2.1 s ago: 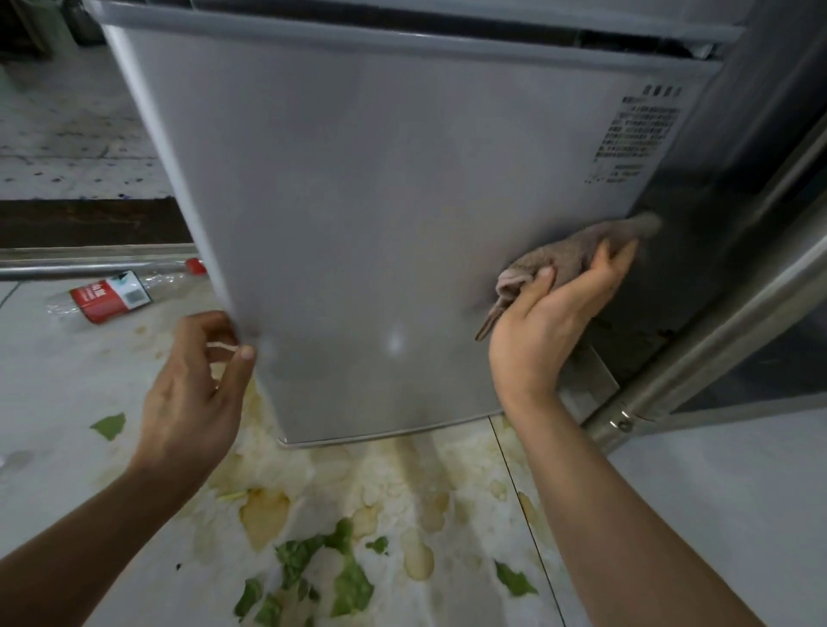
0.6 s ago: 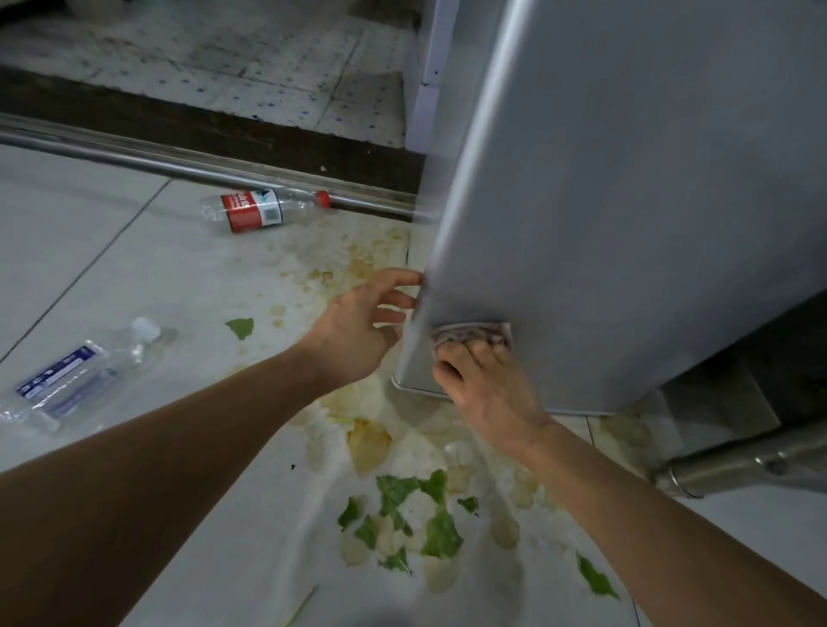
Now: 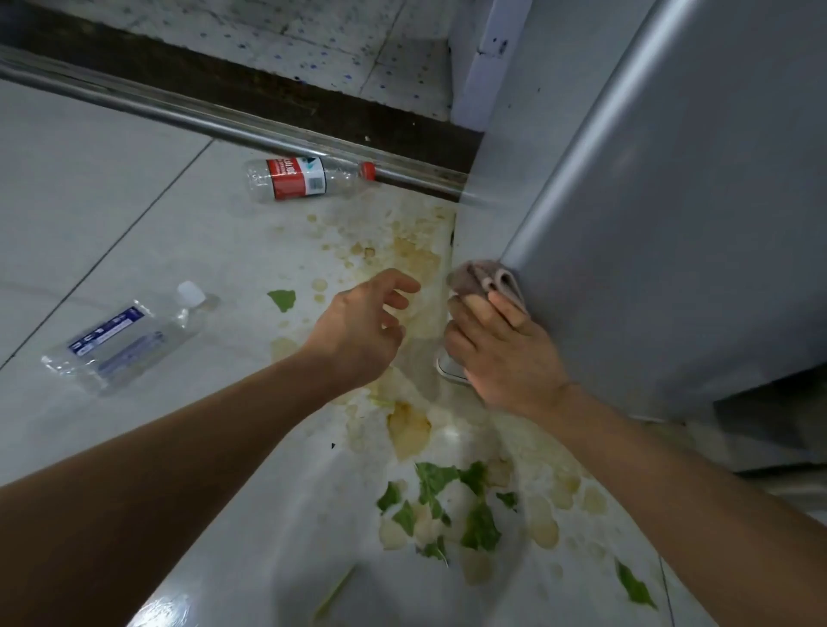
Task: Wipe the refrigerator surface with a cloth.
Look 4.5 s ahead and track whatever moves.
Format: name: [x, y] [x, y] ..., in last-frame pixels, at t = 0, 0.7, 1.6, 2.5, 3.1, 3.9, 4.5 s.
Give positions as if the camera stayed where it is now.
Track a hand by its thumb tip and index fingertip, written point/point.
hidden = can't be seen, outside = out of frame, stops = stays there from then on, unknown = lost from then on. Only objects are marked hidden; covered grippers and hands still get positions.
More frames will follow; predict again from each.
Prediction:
grey-brown cleaning cloth: [487, 283] [574, 296] [607, 382] [700, 404] [563, 396] [526, 390] [458, 339]
left hand: [397, 319]/[421, 284] [461, 325]/[481, 292] [482, 321]/[469, 311] [467, 329]/[458, 313] [467, 337]/[452, 335] [425, 342]/[448, 318] [375, 323]/[400, 304]
right hand: [469, 335]/[461, 327] [549, 328]/[537, 324] [601, 410]/[590, 398] [694, 411]/[735, 400] [555, 410]/[588, 396] [520, 400]/[557, 393] [461, 337]/[491, 344]

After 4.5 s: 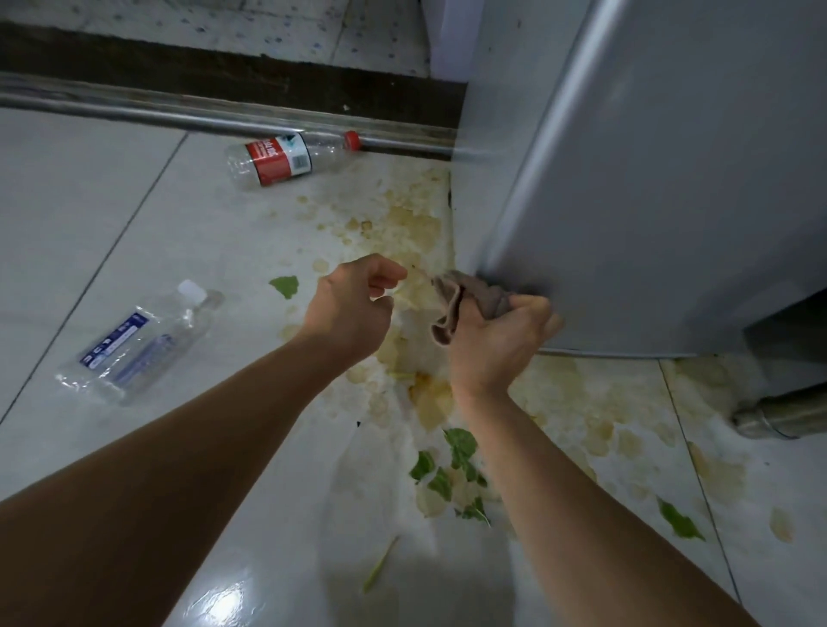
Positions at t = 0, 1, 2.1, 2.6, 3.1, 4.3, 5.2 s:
grey-brown cleaning cloth: [470, 299] [491, 343] [696, 356] [691, 354] [781, 307] outside hidden
left hand: [382, 293]/[405, 270] [438, 315]/[449, 286] [491, 312]/[464, 294] [767, 274]/[768, 260] [765, 258]/[810, 237] outside unknown
right hand: [473, 296]/[506, 298] [501, 346]/[512, 339] [704, 365]/[720, 348] [707, 357]/[715, 321] [787, 324]/[812, 279] unknown

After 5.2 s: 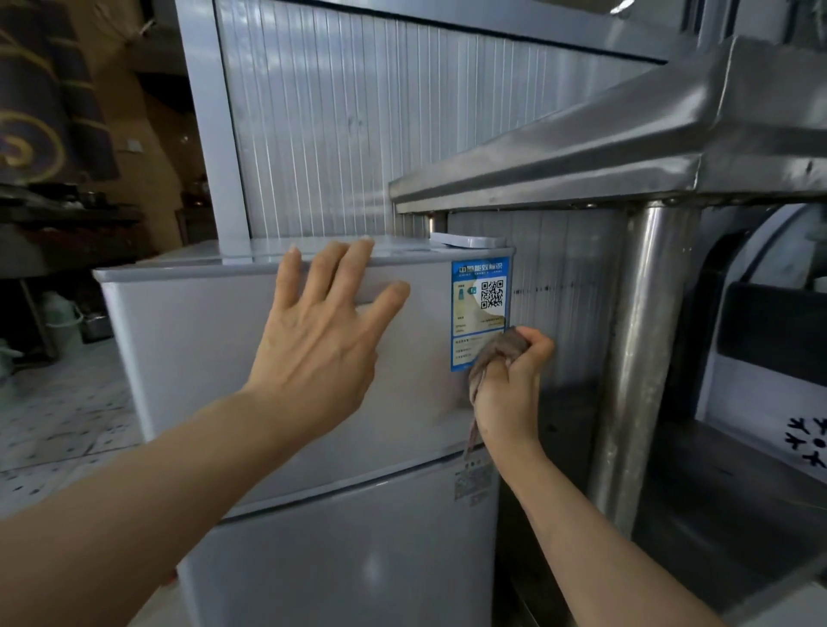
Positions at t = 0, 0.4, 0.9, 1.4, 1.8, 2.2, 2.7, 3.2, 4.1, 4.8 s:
grey-brown cleaning cloth: [494, 356] [489, 288] [456, 320] [395, 254] outside outside outside outside [272, 229] [237, 220]
left hand: [348, 355]/[381, 286] [349, 359]/[382, 293] [338, 372]/[371, 308] [249, 261]/[334, 210] outside outside outside outside/[24, 106] [182, 241]/[219, 237] [183, 241]/[208, 244]
right hand: [497, 362]/[512, 332] [489, 300]/[508, 257] [465, 328]/[459, 297] [440, 249]/[395, 222] outside outside outside outside [221, 237]/[268, 239] [194, 230]/[258, 240]

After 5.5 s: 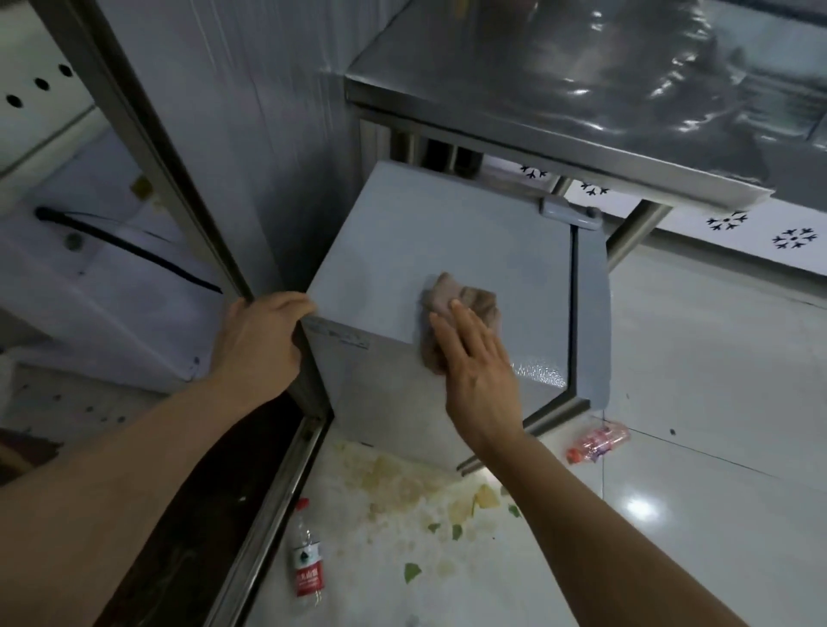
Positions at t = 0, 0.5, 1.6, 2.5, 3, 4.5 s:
grey-brown cleaning cloth: [457, 314] [323, 281] [566, 401] [463, 394] [403, 384] [352, 364]
left hand: [281, 341]/[310, 310] [276, 332]/[275, 272] [402, 359]/[412, 331] [356, 371]/[367, 344] [328, 363]/[328, 336] [303, 394]/[296, 371]
right hand: [457, 363]/[445, 310] [310, 313]/[314, 292] [539, 416]/[546, 403] [461, 415]/[442, 397] [407, 417]/[387, 393] [361, 392]/[337, 374]

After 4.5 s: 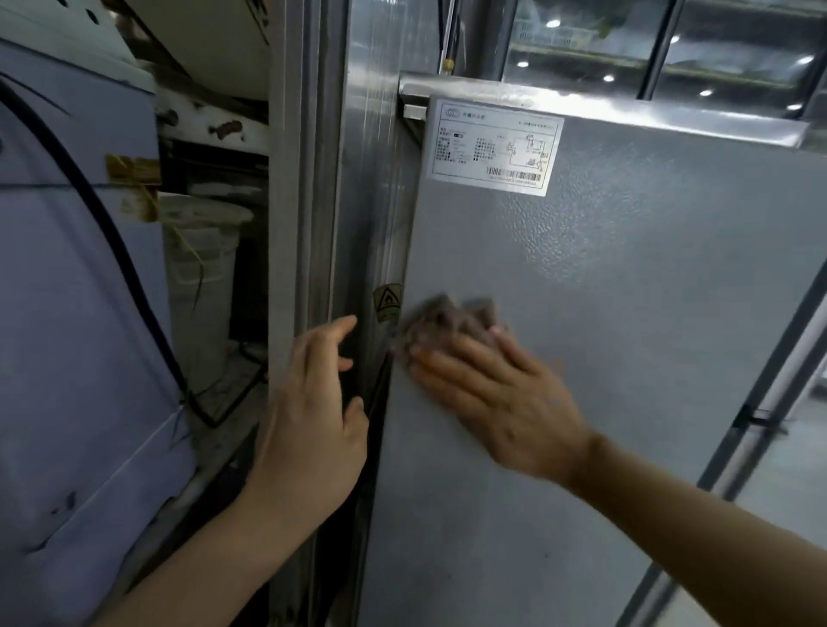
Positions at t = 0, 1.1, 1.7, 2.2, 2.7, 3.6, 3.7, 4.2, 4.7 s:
grey-brown cleaning cloth: [447, 330] [642, 397] [738, 372] [818, 296] [727, 428] [550, 412] [512, 468] [491, 380] [439, 310]
left hand: [357, 399]/[363, 317] [500, 425]/[519, 323] [563, 408]/[598, 303] [574, 432]/[637, 339] [476, 512]/[519, 416] [390, 508]/[427, 421] [380, 520]/[419, 437] [371, 519]/[394, 440] [363, 537]/[350, 446]
right hand: [461, 396]/[421, 354] [613, 467]/[608, 406] [668, 436]/[699, 369] [726, 358]/[785, 287] [667, 475]/[708, 410] [535, 475]/[521, 421] [522, 533]/[483, 486] [467, 446]/[456, 389] [420, 380]/[401, 322]

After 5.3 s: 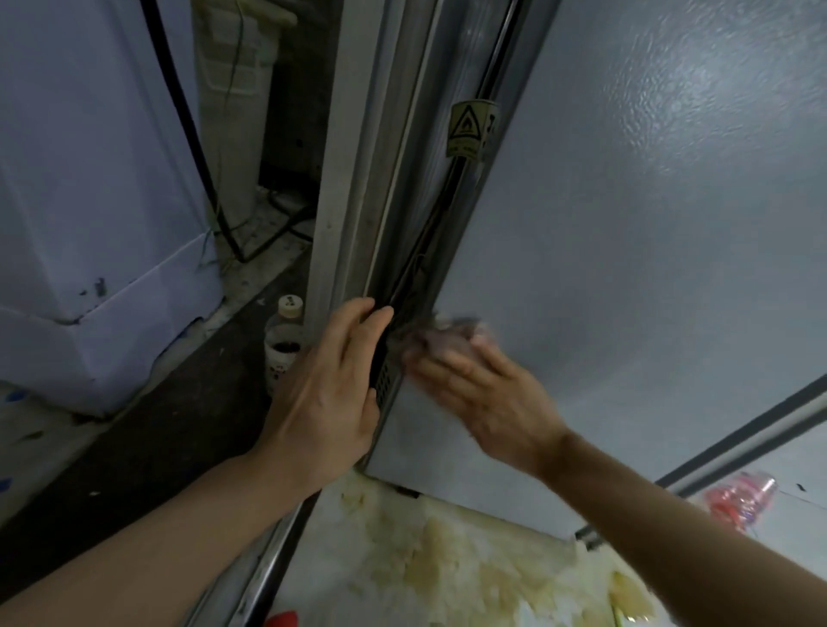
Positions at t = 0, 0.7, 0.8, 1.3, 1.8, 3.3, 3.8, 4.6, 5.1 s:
grey-brown cleaning cloth: [439, 344] [588, 366] [662, 344] [626, 424] [685, 460] [515, 475] [454, 442] [403, 436] [393, 412]
left hand: [369, 395]/[385, 311] [429, 418]/[469, 334] [462, 419]/[515, 343] [492, 435]/[549, 363] [506, 440]/[590, 380] [438, 445]/[492, 401] [392, 434]/[440, 379] [372, 451]/[388, 370] [336, 455]/[338, 390]
right hand: [469, 399]/[428, 360] [595, 420]/[558, 377] [639, 393]/[636, 342] [632, 475]/[601, 431] [659, 508]/[667, 454] [544, 531]/[503, 496] [480, 500]/[440, 467] [426, 481]/[392, 452] [406, 458]/[385, 433]

